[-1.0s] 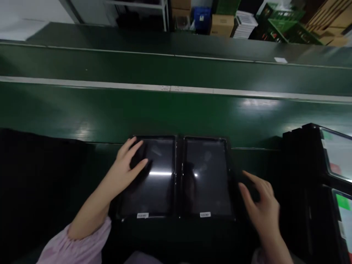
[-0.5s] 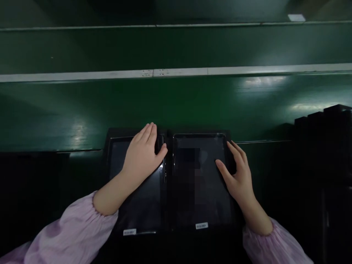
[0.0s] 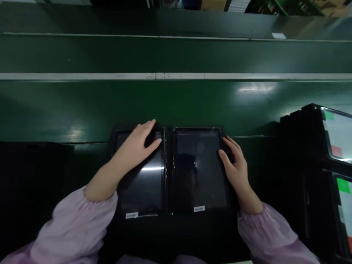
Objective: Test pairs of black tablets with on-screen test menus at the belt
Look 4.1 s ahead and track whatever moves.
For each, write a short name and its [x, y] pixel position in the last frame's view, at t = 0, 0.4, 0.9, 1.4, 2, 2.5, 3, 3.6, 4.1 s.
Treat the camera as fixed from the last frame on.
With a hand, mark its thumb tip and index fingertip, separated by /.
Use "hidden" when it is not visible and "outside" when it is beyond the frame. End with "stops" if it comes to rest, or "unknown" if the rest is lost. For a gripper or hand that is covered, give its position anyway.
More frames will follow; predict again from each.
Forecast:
black tablet: [140, 173] [136, 171] [140, 169] [141, 169] [140, 169] [140, 168] [140, 167] [141, 166] [143, 164]
left hand: [157, 140]/[151, 122] [115, 210]/[98, 177] [117, 208]/[105, 184] [122, 195]/[109, 165] [115, 164]/[106, 148] [120, 180]/[112, 153] [136, 196]/[111, 156] [116, 192]/[105, 159] [113, 203]/[105, 163]
right hand: [219, 149]/[221, 138] [227, 161]/[226, 151] [224, 169]/[224, 155] [238, 182]/[231, 178] [222, 200]/[221, 208] [216, 219]/[218, 236] [219, 212]/[218, 221] [206, 217]/[210, 233] [190, 221]/[197, 233]

